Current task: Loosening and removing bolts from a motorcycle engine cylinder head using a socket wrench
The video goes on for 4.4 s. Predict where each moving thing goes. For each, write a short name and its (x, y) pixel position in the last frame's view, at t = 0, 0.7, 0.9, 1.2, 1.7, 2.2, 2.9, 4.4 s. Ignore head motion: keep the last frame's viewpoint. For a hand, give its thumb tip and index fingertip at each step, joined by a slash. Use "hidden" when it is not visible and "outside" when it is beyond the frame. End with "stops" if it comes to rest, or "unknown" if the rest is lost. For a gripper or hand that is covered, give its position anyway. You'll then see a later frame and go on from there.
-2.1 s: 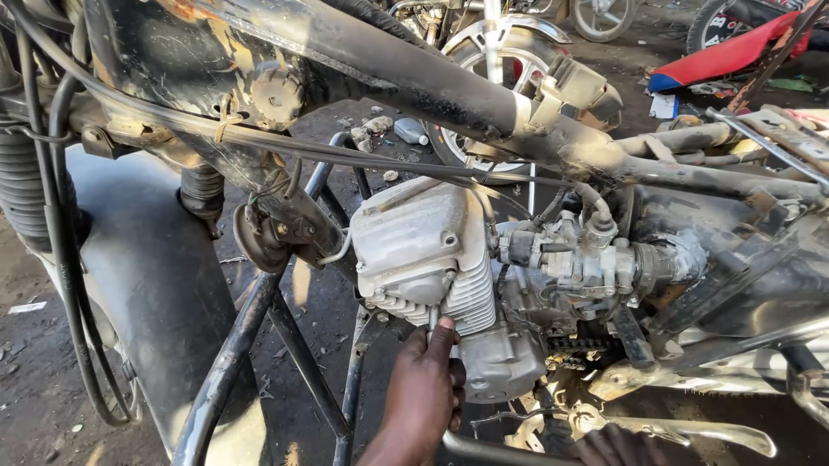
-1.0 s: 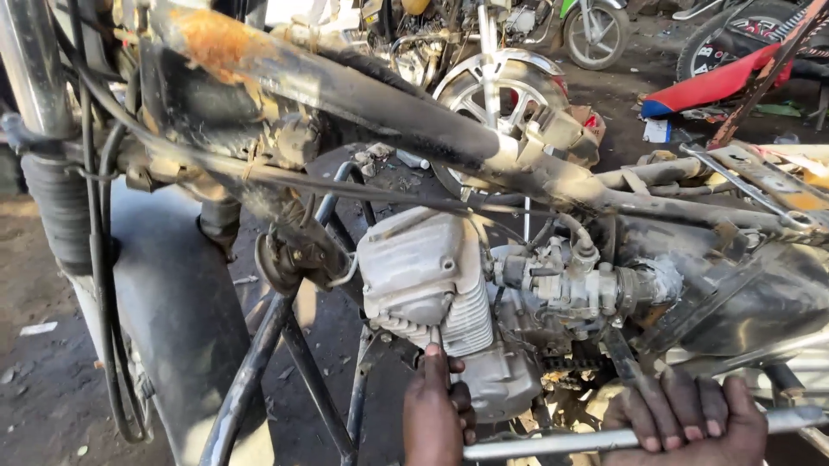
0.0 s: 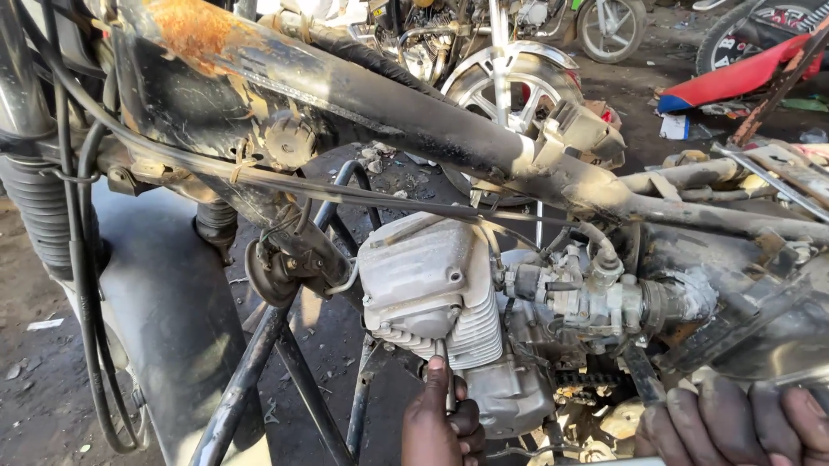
L-shaped metal socket wrench handle: (635, 462) (646, 447) (616, 456) outside outside outside (551, 426) (545, 454)
long metal socket: (440, 351) (442, 344) (446, 340) (448, 343) (448, 369) (443, 377) (445, 375) (446, 392)
left hand: (428, 356)/(459, 395) (433, 350)/(459, 386) (443, 346)/(467, 382) (438, 345)/(463, 380) (436, 340)/(461, 378) (432, 333)/(455, 369) (421, 352)/(463, 371) (424, 371)/(472, 395)
right hand: (795, 388)/outside (810, 358)/(802, 449) (759, 395)/(763, 460) (678, 454)/(664, 440) outside/(565, 465) outside (522, 437)/(523, 436) (517, 465)/outside

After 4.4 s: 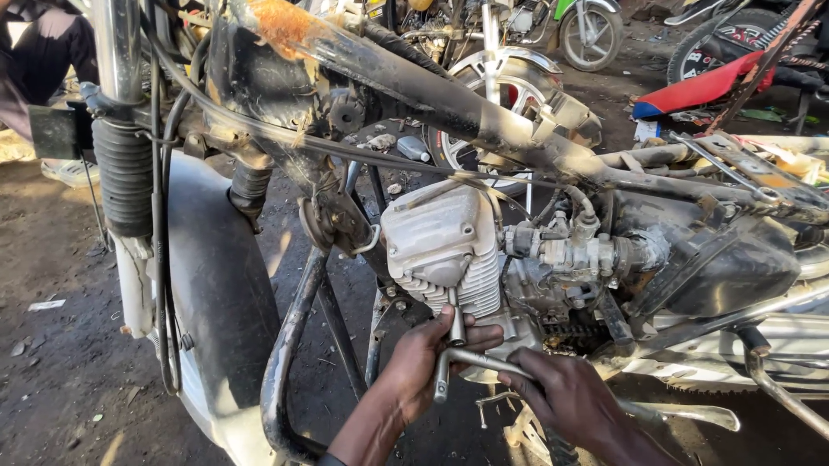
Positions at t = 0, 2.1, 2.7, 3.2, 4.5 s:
L-shaped metal socket wrench handle: (531, 374) (524, 376) (533, 395) (512, 418) (495, 398)
left hand: (439, 305)/(475, 324) (448, 304)/(473, 322) (441, 303)/(469, 321) (433, 295)/(470, 307) (442, 299)/(469, 310)
right hand: (509, 383)/(520, 386) (512, 374)/(524, 371) (515, 413)/(531, 405) (538, 443)/(527, 442) (493, 414)/(488, 394)

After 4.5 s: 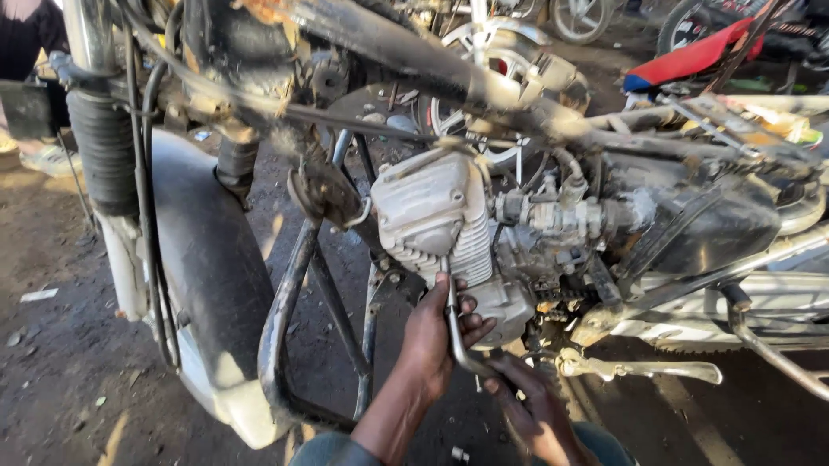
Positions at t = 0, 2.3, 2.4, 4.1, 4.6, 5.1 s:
L-shaped metal socket wrench handle: (490, 373) (519, 387) (520, 404) (506, 458) outside (524, 411)
long metal socket: (448, 285) (443, 296) (442, 297) outside (371, 440) hidden
left hand: (436, 278)/(463, 288) (427, 312)/(460, 320) (425, 312)/(460, 320) (433, 461)/outside (369, 412)/(368, 465) (434, 418)/(460, 444)

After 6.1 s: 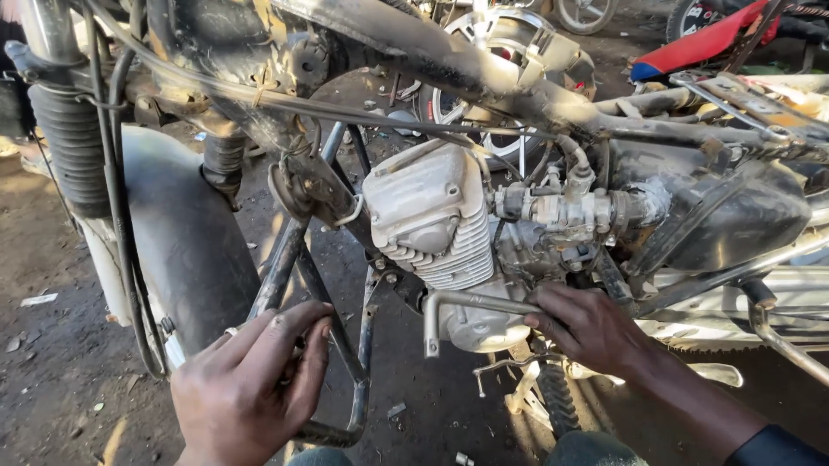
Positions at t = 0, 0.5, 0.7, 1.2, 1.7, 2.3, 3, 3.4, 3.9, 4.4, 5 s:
L-shaped metal socket wrench handle: (525, 308) (510, 315) (519, 286) (510, 307) (510, 296) (506, 301) (516, 276) (510, 269) (511, 275) (498, 314) (509, 271)
right hand: (529, 317)/(540, 314) (522, 306)/(532, 310) (525, 289)/(541, 296) (516, 308)/(534, 314) (509, 302)/(524, 298) (508, 307)/(534, 313) (511, 291)/(534, 282) (501, 285)/(529, 281) (511, 288)/(539, 287) (511, 308)/(528, 303) (500, 285)/(535, 283)

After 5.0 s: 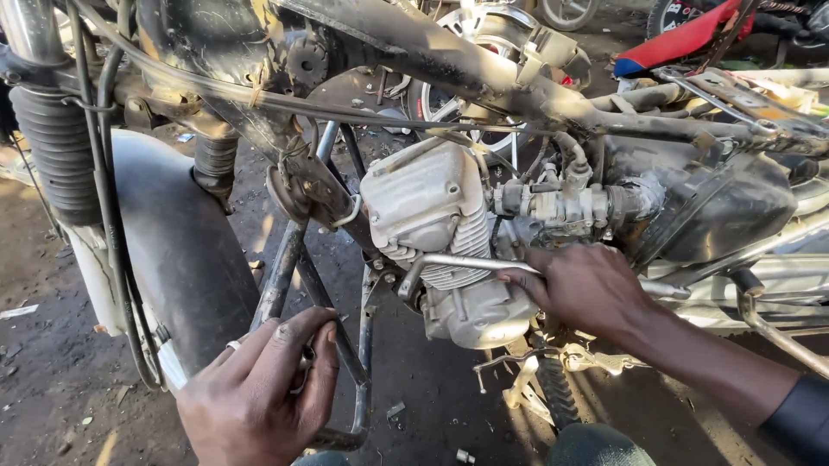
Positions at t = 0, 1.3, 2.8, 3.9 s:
L-shaped metal socket wrench handle: (516, 267) (524, 283) (546, 273) (515, 336)
left hand: (316, 329)/(325, 316) (319, 330)/(325, 317) (332, 317)/(337, 303) outside
right hand: (508, 282)/(540, 278) (527, 293)/(550, 291) (529, 277)/(560, 291) (504, 353)/(515, 383)

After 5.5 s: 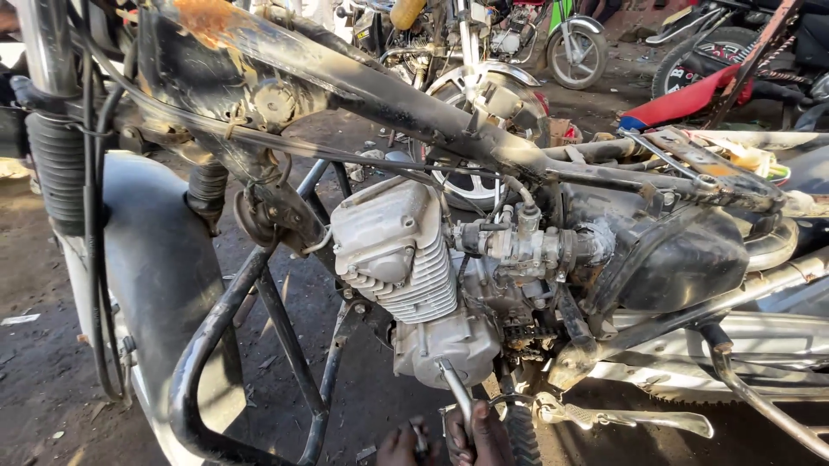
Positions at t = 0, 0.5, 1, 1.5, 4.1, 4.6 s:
L-shaped metal socket wrench handle: (465, 404) (453, 387) (425, 395) hidden (444, 370) (465, 380)
short metal socket: (420, 436) (425, 331) (409, 344) (401, 303) stops
left hand: (401, 413)/(417, 411) (410, 314)/(430, 309) (408, 335)/(418, 330) (397, 312)/(399, 328) (377, 305)/(409, 310) (385, 304)/(409, 321)
right hand: (483, 410)/(463, 441) (445, 403)/(445, 416) (424, 405)/(431, 401) (416, 367)/(411, 353) unknown

